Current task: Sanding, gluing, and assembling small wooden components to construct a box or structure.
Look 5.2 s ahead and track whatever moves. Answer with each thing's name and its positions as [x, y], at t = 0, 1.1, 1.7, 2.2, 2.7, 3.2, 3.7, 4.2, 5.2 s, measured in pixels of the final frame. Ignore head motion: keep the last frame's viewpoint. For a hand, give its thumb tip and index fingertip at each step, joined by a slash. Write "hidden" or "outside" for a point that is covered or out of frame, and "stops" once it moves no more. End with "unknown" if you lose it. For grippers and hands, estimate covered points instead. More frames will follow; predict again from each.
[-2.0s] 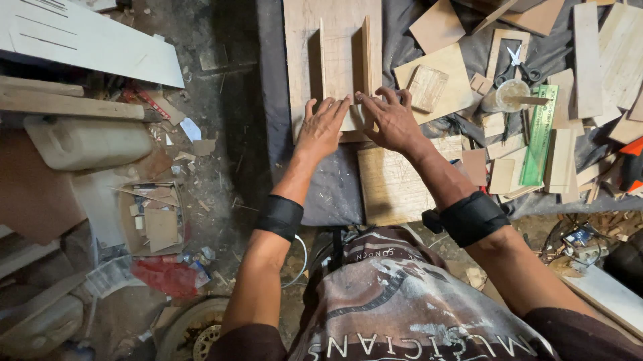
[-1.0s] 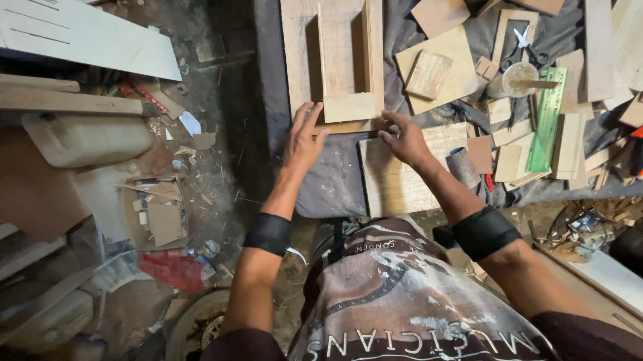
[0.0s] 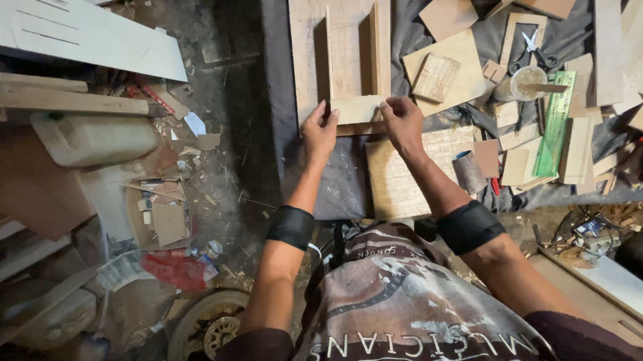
open wooden box frame: [354, 66] [353, 63] [353, 63] [353, 63] [353, 63] [355, 56] [355, 55] [355, 49] [357, 40]
left hand: [336, 110]/[324, 100] [303, 109]/[302, 111] [284, 95]/[283, 90] [271, 92]/[275, 87] [305, 47]/[314, 44] [329, 44]/[337, 41] [331, 11]/[336, 13] [337, 15]/[343, 13] [329, 55]/[372, 56]
right hand: [383, 103]/[386, 102] [403, 122]/[407, 133] [392, 191]/[390, 202] [316, 197]/[321, 202] [346, 130]/[358, 130] [347, 84]/[361, 85] [346, 81]/[360, 81] [345, 83]/[360, 84] [346, 110]/[363, 112]

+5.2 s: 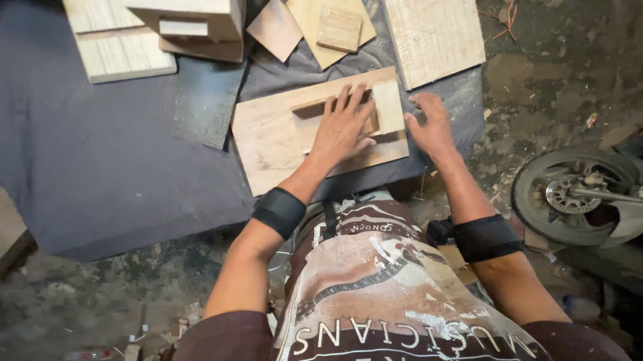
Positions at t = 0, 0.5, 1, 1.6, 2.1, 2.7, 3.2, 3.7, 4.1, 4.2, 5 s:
pinkish square plywood piece: [275, 30] [275, 30] [275, 30] [275, 30] [275, 30] [265, 46] [238, 137] [247, 161] stops
left hand: [371, 142]/[372, 102] [382, 145]/[390, 98] [364, 133]/[360, 101] [255, 159]/[248, 151] [270, 84]/[263, 70] [260, 68]/[258, 66] [221, 148]/[218, 142] [249, 176]/[231, 163] [244, 194]/[220, 189] [250, 207]/[229, 204] [251, 187]/[233, 183]
right hand: [409, 116]/[412, 99] [419, 128]/[423, 103] [422, 117]/[425, 99] [389, 126]/[386, 111] [416, 99]/[418, 84] [441, 106]/[442, 95] [414, 79]/[417, 67] [352, 55]/[343, 16] outside outside outside

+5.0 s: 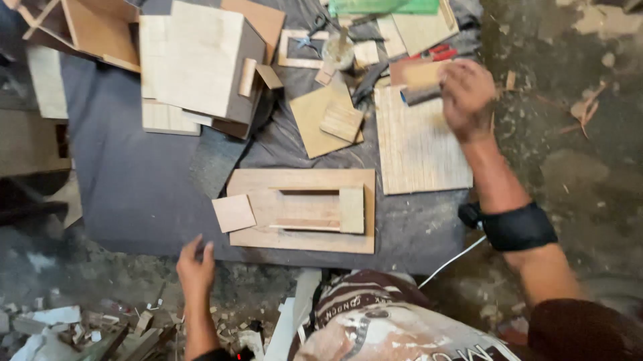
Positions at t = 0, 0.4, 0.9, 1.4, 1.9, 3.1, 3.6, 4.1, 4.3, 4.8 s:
small tan plywood rectangle: [426, 75] [355, 209] [418, 206] [439, 183] [464, 188] [393, 88] stops
green plastic ruler: [384, 5] [384, 5] [384, 5] [384, 5] [384, 5] [384, 5] [372, 28] [390, 28] stops
left hand: [209, 244]/[198, 236] [281, 202]/[281, 188] [207, 225]/[207, 216] [323, 286]/[323, 276] [378, 289]/[377, 277] [444, 179]/[432, 171] [445, 77]/[419, 73] [420, 33]/[381, 39] [421, 29]/[379, 40] [398, 6]/[380, 9]
right hand: [446, 84]/[442, 72] [381, 216]/[369, 205] [433, 204]/[437, 200] [458, 185]/[451, 170] [485, 181]/[478, 171] [516, 53]/[503, 30] outside outside outside outside

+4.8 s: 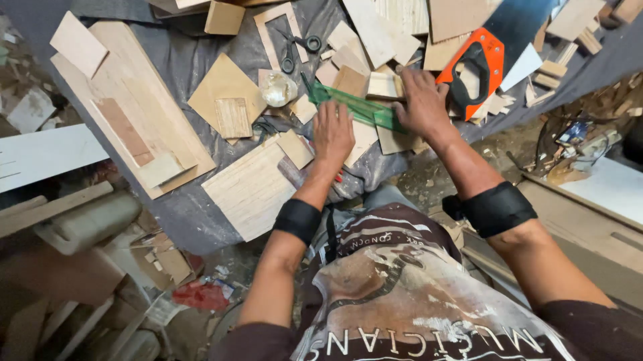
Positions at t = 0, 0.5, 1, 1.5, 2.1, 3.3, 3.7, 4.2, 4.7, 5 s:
pinkish square plywood piece: [79, 44] [79, 44] [79, 44] [79, 44] [79, 44] [79, 44] [51, 37] [46, 25] [41, 16] [41, 16]
green plastic ruler: [358, 108] [341, 116] [341, 116] [341, 116] [341, 116] hidden hidden hidden hidden hidden
brown plywood strip: [351, 83] [378, 99] [394, 94] [207, 234] [101, 272] [90, 53] [63, 54] [63, 54] [46, 64] [33, 66]
pale oblong wood block: [387, 85] [400, 81] [407, 84] [407, 84] hidden hidden hidden hidden hidden hidden
left hand: [353, 119]/[343, 104] [362, 90]/[351, 71] [354, 117]/[351, 107] [150, 246]/[149, 234] [95, 304]/[97, 295] [70, 80]/[70, 69] [29, 50]/[29, 26] [17, 37]/[24, 4] [71, 89]/[72, 63] [65, 71]/[78, 55]
right hand: [395, 107]/[401, 69] [427, 79]/[440, 49] [423, 90]/[423, 82] [263, 229]/[262, 226] [140, 254]/[142, 246] [129, 206]/[141, 199] [102, 204]/[120, 201] [108, 202]/[126, 198] [117, 195]/[135, 190] [152, 188]/[178, 188]

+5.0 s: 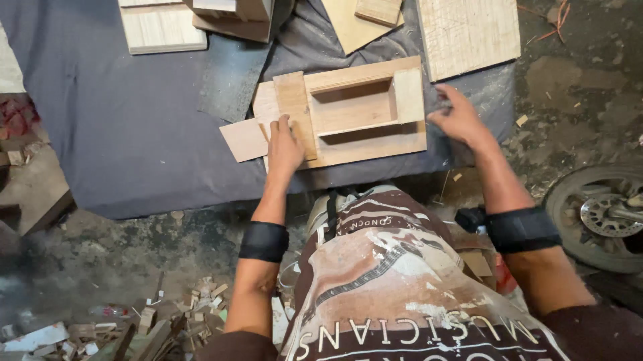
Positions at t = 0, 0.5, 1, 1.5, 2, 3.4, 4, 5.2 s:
open wooden box frame: [367, 103] [367, 103] [360, 108] [362, 107] [365, 104] [345, 111] stops
brown plywood strip: [294, 115] [286, 98] stops
left hand: [294, 137]/[284, 116] [340, 148]/[331, 148] [309, 105]/[293, 98] [319, 92]/[306, 88] [325, 90]/[305, 78] [281, 112]/[277, 106] [274, 111]/[292, 108] [291, 114]/[287, 98]
right hand: [430, 114]/[440, 87] [408, 107]/[413, 53] [403, 75]/[407, 66] [404, 78]/[401, 74] [412, 86]/[415, 71] [396, 109]/[406, 92] [398, 111]/[387, 106] [387, 130]/[396, 99]

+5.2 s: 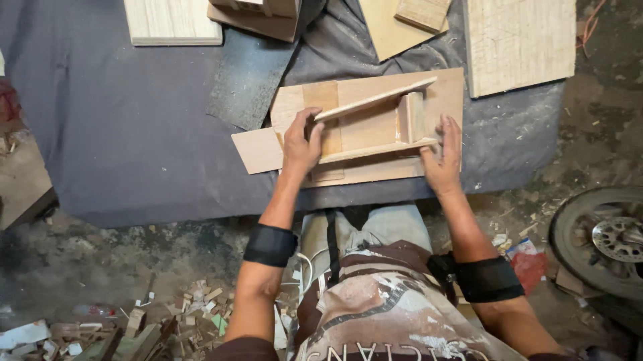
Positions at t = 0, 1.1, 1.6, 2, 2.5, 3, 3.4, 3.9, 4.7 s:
open wooden box frame: [374, 126] [380, 129] [378, 133] [372, 130] [380, 130] [385, 132] [387, 134] [369, 136] [361, 135]
small brown wooden end panel: [407, 118] [407, 118] [411, 122] [418, 118] [443, 121] [450, 118] [457, 107] stops
left hand: [320, 126]/[317, 107] [330, 122]/[346, 103] [330, 117]/[342, 103] [327, 121]/[339, 104] [348, 120]/[356, 104] [344, 119]/[357, 109] [342, 122]/[358, 109] [391, 169]/[399, 149] [399, 166]/[400, 146]
right hand: [427, 150]/[443, 116] [425, 164]/[432, 144] [402, 133]/[433, 103] [409, 129]/[435, 104] [440, 119]/[459, 100] [453, 128]/[457, 109] [440, 123]/[444, 98] [424, 121]/[420, 113] [412, 116]/[405, 110]

